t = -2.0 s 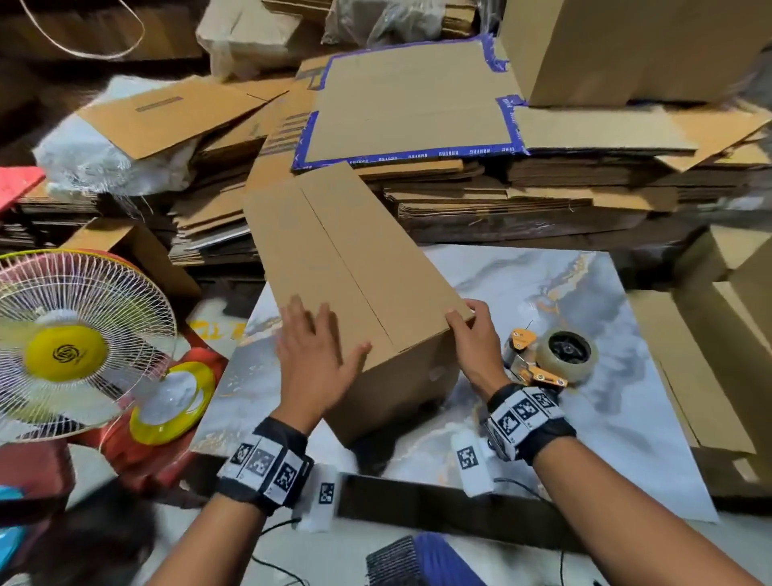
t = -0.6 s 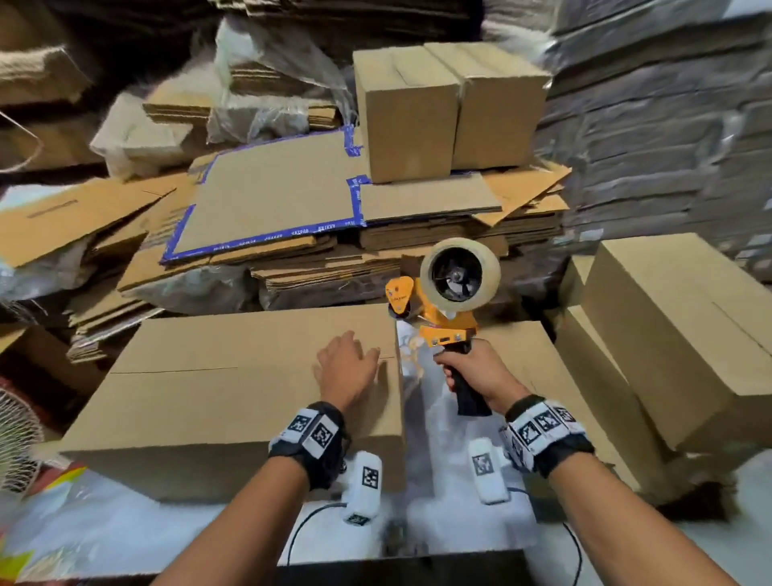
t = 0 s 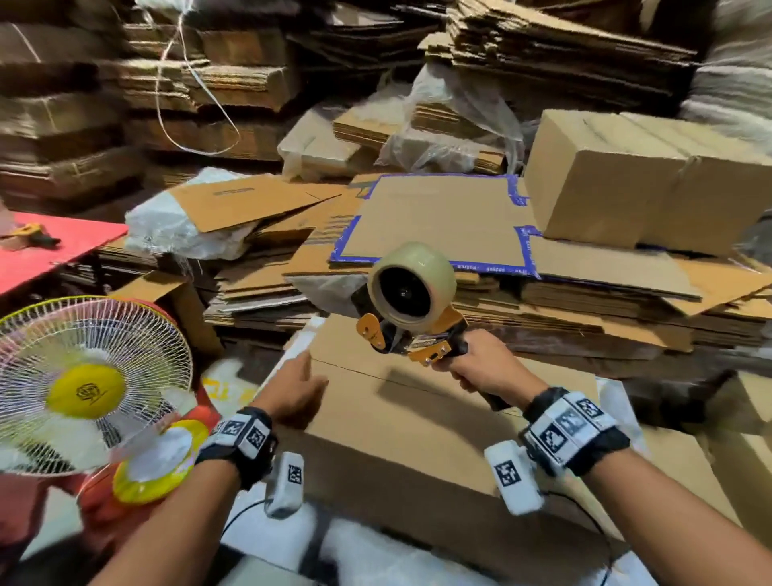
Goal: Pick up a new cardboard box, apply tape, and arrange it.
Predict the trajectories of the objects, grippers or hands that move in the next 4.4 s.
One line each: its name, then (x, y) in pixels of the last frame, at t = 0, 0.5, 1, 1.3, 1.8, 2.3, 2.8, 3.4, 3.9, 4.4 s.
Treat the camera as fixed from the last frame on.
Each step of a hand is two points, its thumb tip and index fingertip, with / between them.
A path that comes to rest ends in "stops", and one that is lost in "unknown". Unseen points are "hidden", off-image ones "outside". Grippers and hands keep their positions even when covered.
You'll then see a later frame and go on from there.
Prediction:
orange tape dispenser with clear tape roll: (420, 317) (324, 306) (325, 293) (323, 289) (302, 304) (312, 323) (315, 335) (323, 331) (343, 331) (343, 330)
left hand: (323, 378)/(309, 360) (293, 332)/(309, 331) (305, 333)/(315, 329) (309, 352)/(314, 327) (296, 352)/(307, 349) (288, 358)/(297, 354) (303, 389)/(315, 379) (301, 365)/(318, 351) (303, 360)/(314, 363) (329, 372)/(325, 364)
right hand: (436, 365)/(437, 365) (369, 355)/(373, 356) (369, 345)/(374, 347) (370, 340)/(379, 344) (361, 349)/(366, 349) (360, 363)/(382, 364) (358, 372)/(380, 368) (361, 369)/(378, 368) (377, 371)/(396, 371) (382, 370)/(398, 370)

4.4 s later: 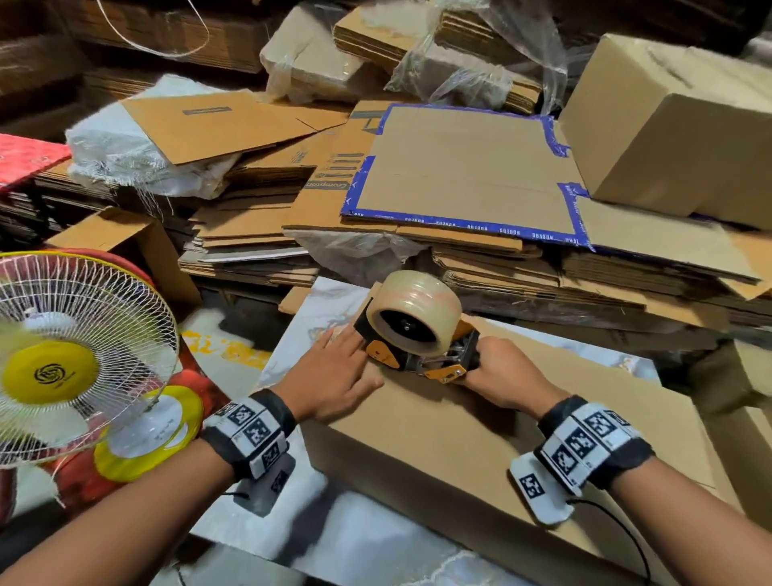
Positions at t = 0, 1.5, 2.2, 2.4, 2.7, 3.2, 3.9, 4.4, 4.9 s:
long brown cardboard box: (501, 441) (533, 452) (508, 413) (492, 396) (510, 386) stops
orange tape dispenser with clear tape roll: (416, 333) (556, 395) (527, 360) (511, 340) (561, 362) (590, 375) (669, 404) (683, 405) (664, 427)
left hand: (382, 375)/(368, 358) (491, 422)/(467, 367) (478, 390)/(451, 339) (465, 375)/(444, 330) (469, 376)/(441, 326) (551, 412)/(525, 377) (595, 433)/(562, 375) (648, 469)/(606, 420) (584, 441)/(565, 369)
right hand: (446, 372)/(465, 373) (603, 436)/(625, 434) (566, 400)/(571, 395) (546, 380)/(547, 372) (605, 403)/(614, 405) (636, 419)/(650, 418) (716, 452)/(738, 455) (718, 457)/(741, 466) (705, 482)/(720, 488)

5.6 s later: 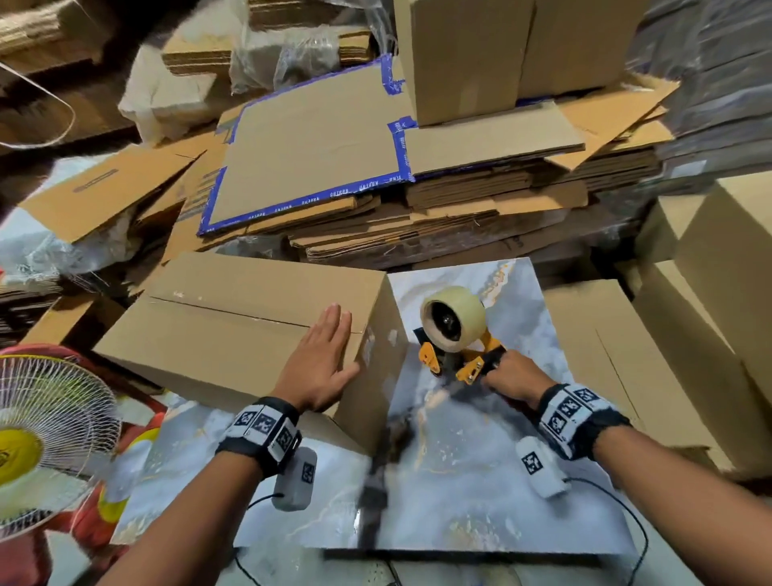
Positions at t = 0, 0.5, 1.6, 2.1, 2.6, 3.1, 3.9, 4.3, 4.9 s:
orange tape dispenser with clear tape roll: (458, 341) (490, 374) stops
left hand: (360, 363)/(347, 310) (372, 362)/(351, 315) (345, 350)/(347, 310) unknown
right hand: (488, 384)/(485, 377) (466, 400)/(476, 414) (389, 352)/(396, 343) (382, 333)/(389, 318) (378, 356)/(377, 334) (382, 348)/(378, 333) (389, 361)/(389, 331) unknown

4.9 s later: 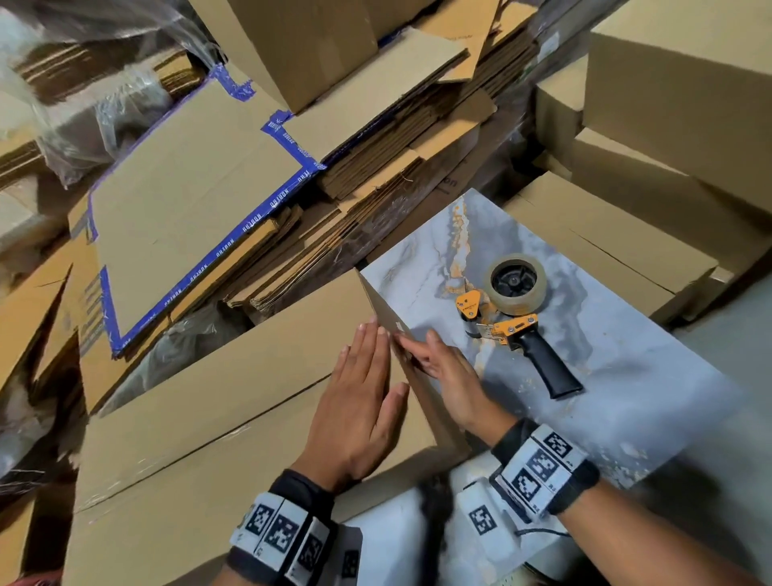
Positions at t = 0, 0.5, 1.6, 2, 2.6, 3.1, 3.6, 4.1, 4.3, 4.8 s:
left hand: (399, 380)/(382, 326) (371, 369)/(329, 349) (345, 402)/(296, 375) (327, 424)/(298, 377) (307, 431)/(272, 388) (261, 459)/(233, 412) (213, 484)/(184, 440) (138, 524)/(131, 465) (146, 537)/(147, 462) (105, 519)/(64, 508)
right hand: (428, 333)/(394, 333) (376, 343)/(383, 302) (358, 326)/(367, 313) (337, 387)/(332, 345) (338, 380)/(339, 335) (293, 413)/(308, 359) (259, 445)/(272, 392) (232, 469)/(246, 410) (232, 469)/(247, 409) (239, 465)/(247, 406)

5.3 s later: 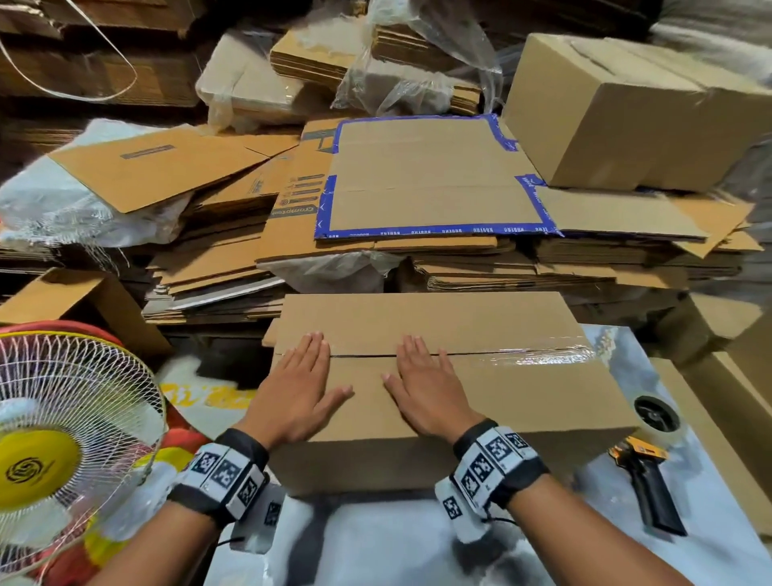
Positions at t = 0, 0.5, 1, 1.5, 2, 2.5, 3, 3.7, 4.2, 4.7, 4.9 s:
long brown cardboard box: (440, 389) (440, 389) (440, 389) (440, 389) (440, 389) (440, 389) (440, 389) (440, 385) (440, 377) (503, 414) (545, 438)
left hand: (350, 386)/(327, 337) (352, 385)/(329, 337) (352, 383)/(326, 337) (354, 384)/(327, 337) (347, 373)/(315, 333) (304, 359)/(312, 362) (333, 376)/(310, 330) (308, 394)/(298, 372) (300, 335)/(289, 321) (417, 437)/(409, 396) (488, 495)/(459, 441)
right hand: (385, 372)/(399, 341) (462, 365)/(469, 338) (548, 346)/(609, 349) (585, 340)/(585, 369) (531, 352)/(546, 331) (420, 386)/(434, 362) (412, 387)/(426, 362) (434, 381)/(432, 361) (438, 409)/(443, 383) (550, 423)/(545, 403) (566, 513)/(551, 463)

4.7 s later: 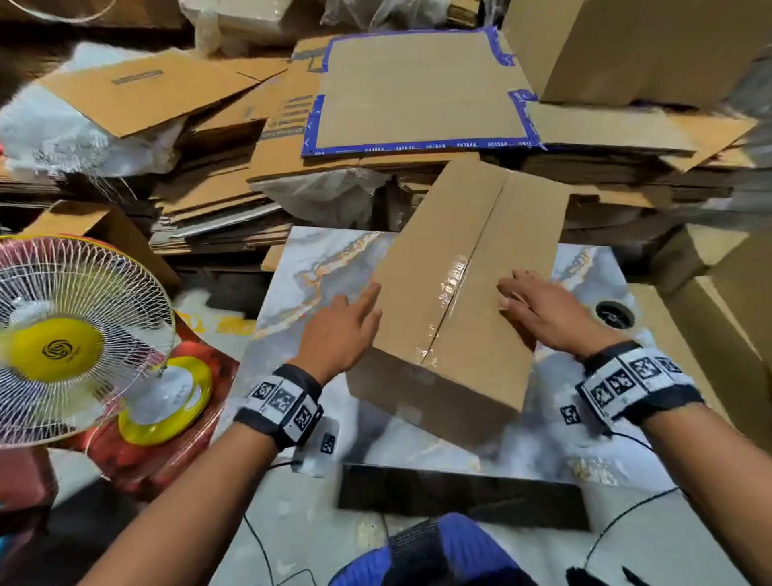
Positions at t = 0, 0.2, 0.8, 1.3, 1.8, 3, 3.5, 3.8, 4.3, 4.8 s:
long brown cardboard box: (461, 296) (496, 310) (498, 315) (488, 311) (488, 311) (428, 286) (423, 284) stops
left hand: (381, 309)/(377, 280) (431, 342)/(416, 311) (437, 402)/(434, 328) (453, 386)/(434, 328) (455, 388)/(432, 328) (422, 370)/(412, 313) (424, 372)/(404, 317) (444, 379)/(431, 332) (459, 318)/(437, 278) (456, 298)/(439, 259)
right hand: (495, 295)/(499, 288) (494, 353)/(491, 325) (462, 396)/(476, 339) (472, 372)/(482, 329) (489, 353)/(514, 315) (444, 320)/(495, 292) (467, 318)/(491, 286) (498, 328)/(487, 293) (495, 332)/(473, 298) (471, 316)/(483, 306)

